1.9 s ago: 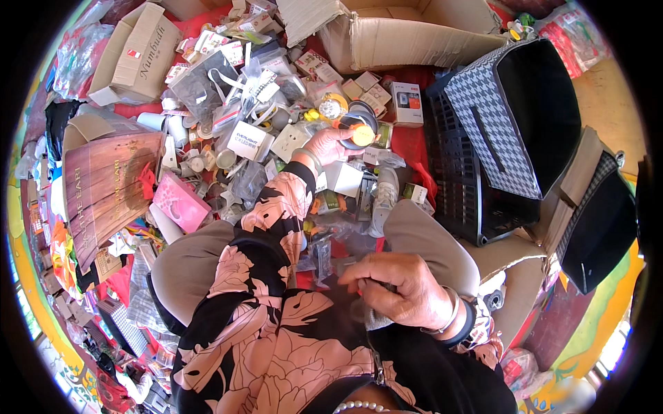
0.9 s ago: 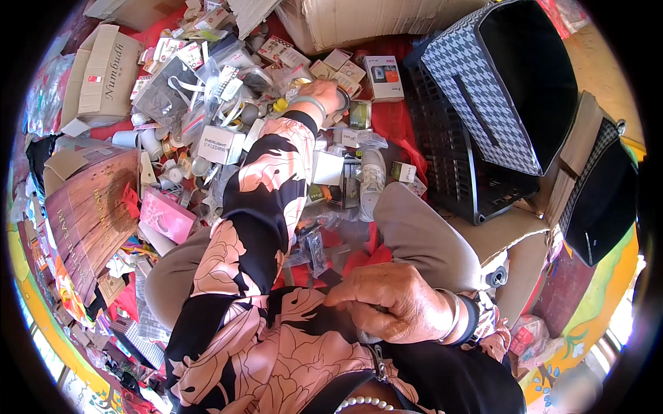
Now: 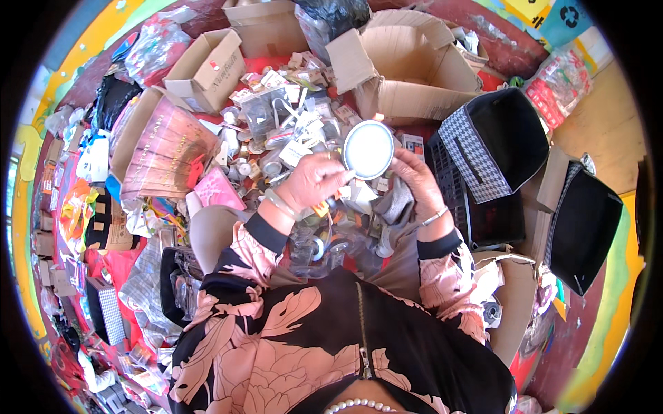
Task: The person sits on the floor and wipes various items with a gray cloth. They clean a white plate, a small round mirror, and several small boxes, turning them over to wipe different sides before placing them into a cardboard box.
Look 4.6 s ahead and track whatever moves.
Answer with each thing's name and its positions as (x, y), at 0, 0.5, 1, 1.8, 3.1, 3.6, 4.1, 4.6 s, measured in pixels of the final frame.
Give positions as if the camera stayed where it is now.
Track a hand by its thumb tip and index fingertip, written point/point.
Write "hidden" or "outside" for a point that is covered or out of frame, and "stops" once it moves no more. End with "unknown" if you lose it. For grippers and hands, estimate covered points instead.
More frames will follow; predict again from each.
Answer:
black round downlight with yellow back: (325, 205) (289, 275) (254, 284) (290, 227) (298, 260) (301, 257) (315, 256) (289, 238)
round downlight with white face and black rim: (368, 150) (316, 213) (239, 232) (307, 218) (298, 219) (295, 225) (306, 218) (249, 200)
gray cloth: (394, 210) (352, 240) (329, 281) hidden (369, 198) (298, 220) (313, 217) (334, 241)
left hand: (348, 175)/(347, 177) (306, 236)/(304, 239) (238, 237)/(242, 207) (264, 191)/(283, 194) (288, 208)/(314, 204) (298, 197)/(317, 192) (305, 197)/(321, 186) (242, 174)/(260, 158)
right hand: (393, 162)/(386, 156) (348, 199)/(344, 187) (279, 211)/(274, 195) (334, 221)/(336, 217) (409, 172)/(392, 159) (306, 232)/(292, 224) (317, 237)/(305, 227) (329, 224)/(317, 212)

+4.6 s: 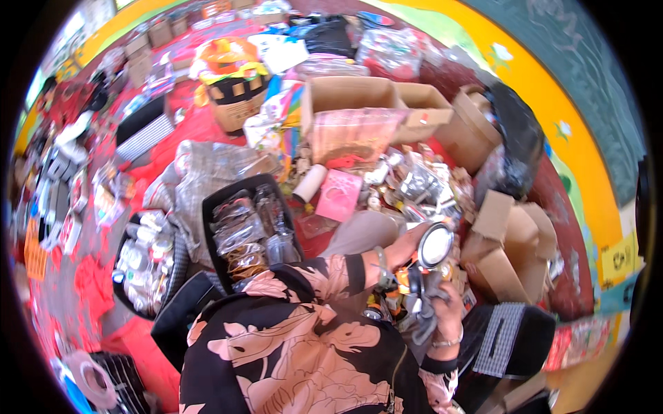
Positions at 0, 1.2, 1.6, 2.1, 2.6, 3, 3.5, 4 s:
black round downlight with yellow back: (410, 284) (331, 227) (339, 209) (370, 179) (441, 279) (433, 290) (406, 297) (400, 335)
round downlight with white face and black rim: (435, 245) (345, 208) (353, 181) (381, 144) (458, 251) (451, 284) (428, 300) (426, 330)
gray cloth: (425, 310) (426, 311) (424, 311) (432, 297) (424, 319) (427, 323) (414, 326) (395, 340)
cardboard box with pink printed side: (352, 119) (353, 152) (355, 132) (355, 120) stops
left hand: (433, 224)/(448, 228) (346, 200)/(342, 193) (351, 169)/(347, 164) (373, 137)/(384, 139) (460, 236)/(466, 242) (453, 275)/(458, 272) (436, 297)/(449, 294) (424, 197)/(425, 204)
right hand: (433, 299)/(436, 287) (440, 297)/(441, 289) (439, 298)/(439, 291) (440, 299)/(443, 286) (455, 298)/(435, 289) (446, 304)/(442, 289) (430, 301)/(421, 292) (424, 332)/(416, 334)

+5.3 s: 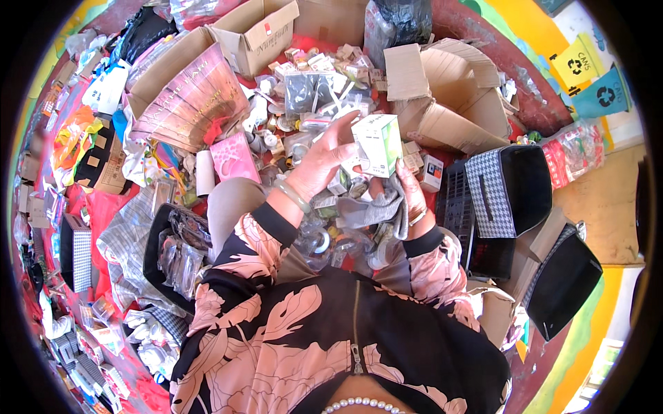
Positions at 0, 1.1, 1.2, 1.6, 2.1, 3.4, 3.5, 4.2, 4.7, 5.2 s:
gray cloth: (375, 210) (369, 177) (376, 179) (398, 162) (399, 178) (399, 206) (401, 207) (398, 206) (402, 184) (367, 171)
green and white light bulb box: (377, 145) (358, 171) (363, 172) (371, 172) (366, 171) (361, 178) (359, 179) (384, 160) (361, 141) (354, 156)
left hand: (355, 145)/(362, 115) (359, 139)/(376, 143) (364, 142)/(381, 147) (360, 146)/(380, 146) (353, 141)/(377, 143) (354, 147)/(374, 152) (352, 150)/(373, 155) (362, 162)/(380, 138) (337, 147)/(361, 112) (356, 142)/(373, 138)
right hand: (402, 161)/(372, 162) (371, 152)/(370, 133) (386, 144)/(383, 130) (422, 133)/(407, 119) (401, 155)/(395, 135) (387, 167)/(382, 155) (383, 174)/(380, 156) (420, 161)/(377, 159) (421, 143)/(397, 154) (381, 159)/(374, 141)

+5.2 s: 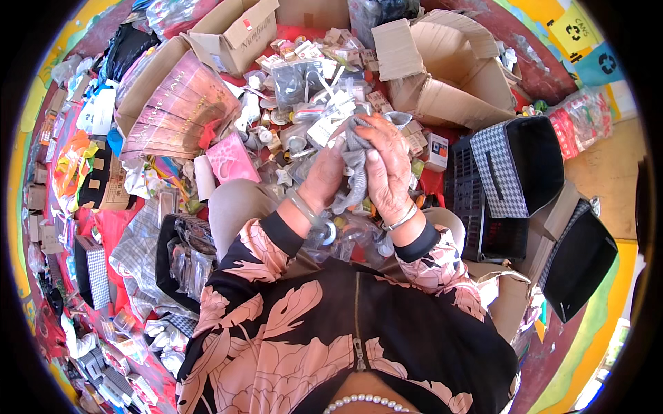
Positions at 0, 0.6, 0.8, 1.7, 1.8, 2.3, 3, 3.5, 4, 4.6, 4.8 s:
gray cloth: (354, 166) (403, 159) (373, 181) (385, 187) (378, 182) (385, 209) (526, 176) (426, 190) (419, 184) (405, 190) (410, 163)
green and white light bulb box: (340, 150) (364, 146) (361, 168) (362, 158) (360, 158) (365, 149) hidden hidden hidden hidden hidden
green and white light bulb box: hidden hidden hidden (418, 167) (418, 167) (418, 167) (418, 167) (418, 167) (421, 163) (389, 149) (360, 139)
left hand: (340, 134)/(362, 126) (373, 177)/(354, 111) (375, 196)/(375, 141) (367, 184)/(356, 123) (368, 187)/(356, 129) (368, 179)/(353, 124) (364, 167)/(365, 149) (362, 181)/(365, 165) (366, 176)/(368, 162) (381, 144)/(387, 121) (346, 124)/(363, 114)
right hand: (368, 151)/(359, 132) (417, 133)/(415, 108) (376, 143)/(372, 124) (385, 134)/(370, 130) (389, 130)/(371, 132) (388, 160)/(368, 147) (545, 170)/(534, 164) (423, 169)/(429, 165) (416, 169)/(426, 162) (393, 154)/(391, 126) (439, 120)/(432, 113)

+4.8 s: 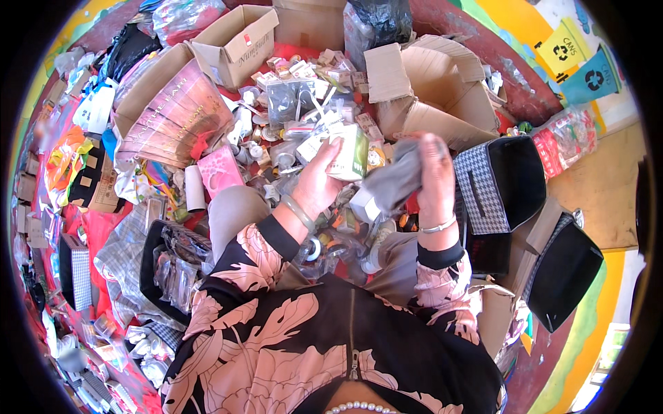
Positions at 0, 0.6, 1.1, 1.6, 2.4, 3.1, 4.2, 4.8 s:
gray cloth: (394, 178) (376, 185) (408, 165) (356, 189) (383, 178) (381, 188) (365, 192) (370, 202)
green and white light bulb box: (348, 152) (361, 184) (360, 165) (353, 166) (362, 166) (375, 163) (355, 185) (363, 178)
left hand: (335, 139)/(352, 131) (367, 163)/(382, 164) (344, 143)/(372, 145) (357, 156)/(369, 153) (366, 188)/(367, 146) (371, 178)/(364, 133) (345, 151)/(370, 161) (374, 203)/(364, 158)
right hand: (422, 138)/(415, 132) (382, 153)/(377, 140) (434, 139)/(406, 134) (359, 163)/(363, 140) (414, 140)/(396, 133) (397, 148)/(385, 143) (365, 168)/(374, 147) (370, 157)/(366, 147)

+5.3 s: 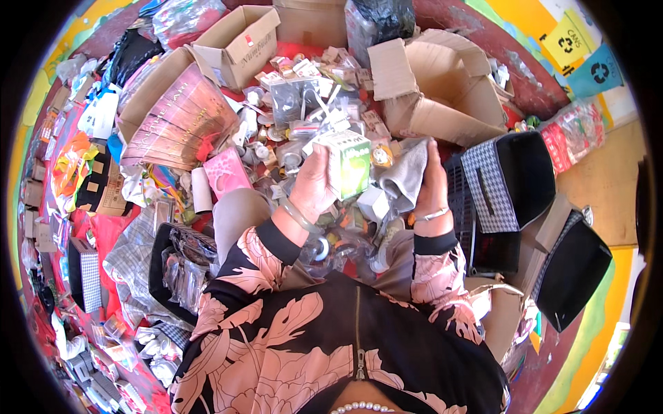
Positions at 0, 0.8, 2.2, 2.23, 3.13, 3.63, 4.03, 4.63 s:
gray cloth: (407, 174) (360, 156) (388, 161) (380, 161) (402, 204) (530, 191) (455, 183) (397, 221)
green and white light bulb box: (346, 165) (335, 156) (352, 163) (351, 164) (405, 149) hidden hidden hidden
left hand: (310, 144)/(347, 133) (319, 134)/(340, 131) (329, 139)/(358, 143) (331, 140)/(357, 143) (340, 142)/(346, 133) (325, 143)/(339, 145) (329, 148)/(343, 150) (314, 160)/(330, 160)
right hand: (429, 142)/(411, 145) (359, 169)/(357, 142) (403, 152)/(398, 133) (392, 158)/(390, 136) (422, 169)/(408, 169) (547, 186)/(539, 178) (454, 171)/(449, 168) (400, 200)/(403, 197)

